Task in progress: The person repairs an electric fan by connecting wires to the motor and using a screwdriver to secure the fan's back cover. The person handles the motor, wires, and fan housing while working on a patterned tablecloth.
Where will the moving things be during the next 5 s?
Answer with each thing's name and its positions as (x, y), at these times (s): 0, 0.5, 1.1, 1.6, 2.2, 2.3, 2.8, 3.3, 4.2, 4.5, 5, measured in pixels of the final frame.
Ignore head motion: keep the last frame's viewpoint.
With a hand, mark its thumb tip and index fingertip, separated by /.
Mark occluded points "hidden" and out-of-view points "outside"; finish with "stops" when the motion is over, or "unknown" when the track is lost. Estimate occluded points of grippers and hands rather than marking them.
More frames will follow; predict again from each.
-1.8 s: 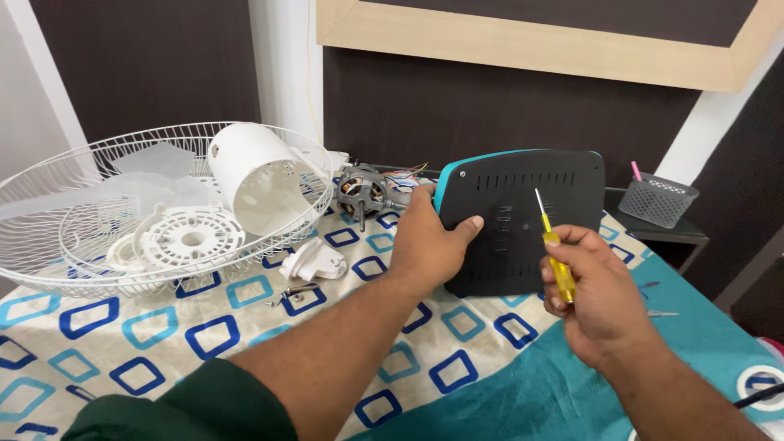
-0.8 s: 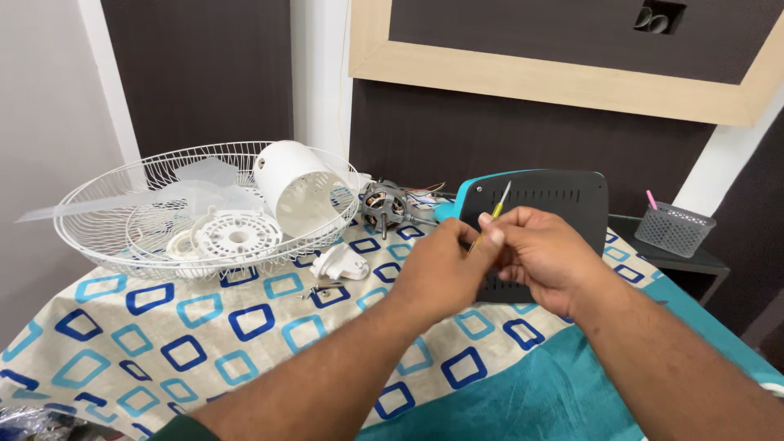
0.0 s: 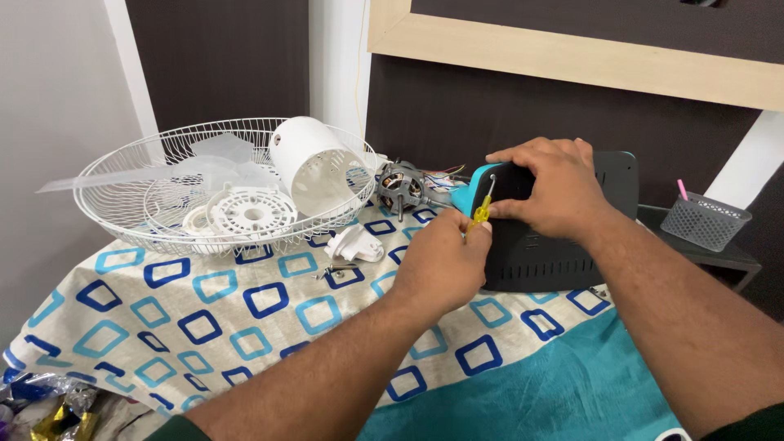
yellow screwdriver: (483, 209) (479, 210) (481, 208) (493, 197) (494, 210) (494, 209) (495, 205) (510, 222) (502, 209) (504, 222) (508, 225)
left hand: (486, 224)/(475, 239) (484, 225)/(471, 244) (485, 223)/(477, 243) (507, 207)/(513, 219) (495, 187)/(500, 212) (494, 187)/(499, 213) (497, 204)/(507, 202) (499, 181)/(515, 199) (485, 192)/(515, 206) (492, 182)/(514, 199) (495, 176)/(509, 187)
right hand: (490, 215)/(492, 169) (488, 213)/(491, 166) (489, 213)/(491, 166) (493, 215)/(491, 167) (490, 185)/(489, 168) (489, 184)/(489, 168) (499, 207)/(486, 167) (501, 211)/(484, 166) (492, 212)/(488, 167) (500, 210)/(487, 166) (512, 210)/(489, 165)

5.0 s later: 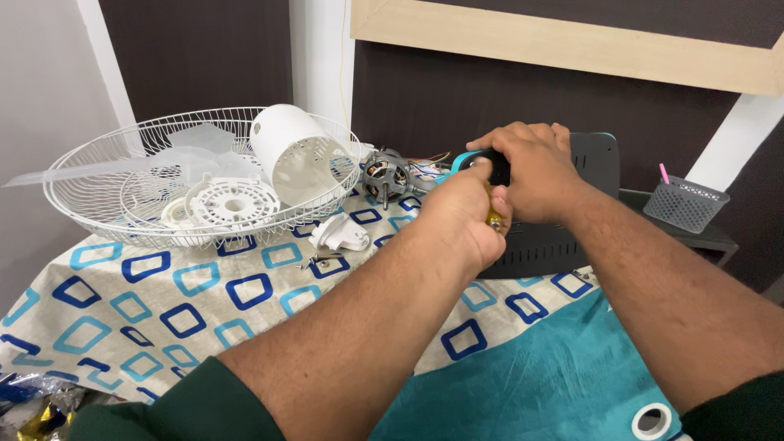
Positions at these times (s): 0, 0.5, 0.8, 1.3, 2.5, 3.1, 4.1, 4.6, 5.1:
yellow screwdriver: (492, 212) (493, 204) (494, 203) (497, 209) (442, 221) stops
black and teal fan base: (539, 220) (539, 221) (539, 221) (538, 221) (537, 209) (540, 205) stops
small silver screw: (471, 163) (471, 163) (471, 163) (471, 163) (471, 163) hidden (484, 154) (483, 154) (477, 196)
left hand: (478, 163)/(493, 173) (478, 161)/(498, 171) (480, 169)/(494, 174) (489, 161)/(501, 168) (481, 239)/(473, 223) (481, 245)/(469, 215) (480, 241)/(469, 211) (481, 240)/(464, 207) (481, 242)/(470, 213)
right hand: (497, 197)/(474, 152) (499, 195)/(474, 151) (496, 195)/(474, 151) (504, 190)/(473, 151) (484, 195)/(499, 134) (482, 158)/(492, 170) (483, 157)/(502, 153) (488, 155)/(489, 149) (486, 158)/(491, 161)

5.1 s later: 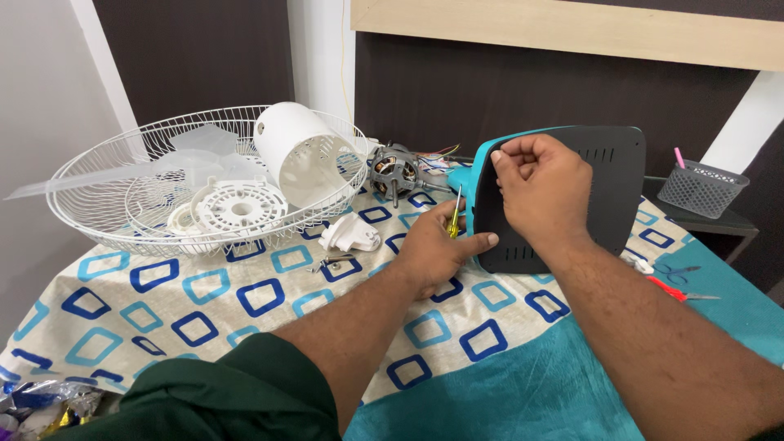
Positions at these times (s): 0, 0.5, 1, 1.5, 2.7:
yellow screwdriver: (454, 219) (452, 217) (456, 223) (472, 256) (285, 257)
small silver screw: (493, 195) (486, 234) (495, 250) (492, 263) hidden
left hand: (494, 241)/(481, 210) (489, 232)/(475, 207) (493, 229)/(474, 241) (497, 268)/(489, 265) (300, 264)/(282, 250)
right hand: (498, 154)/(503, 157) (493, 236)/(490, 234) (504, 250)/(498, 255) (500, 259)/(490, 269) (501, 257)/(495, 266)

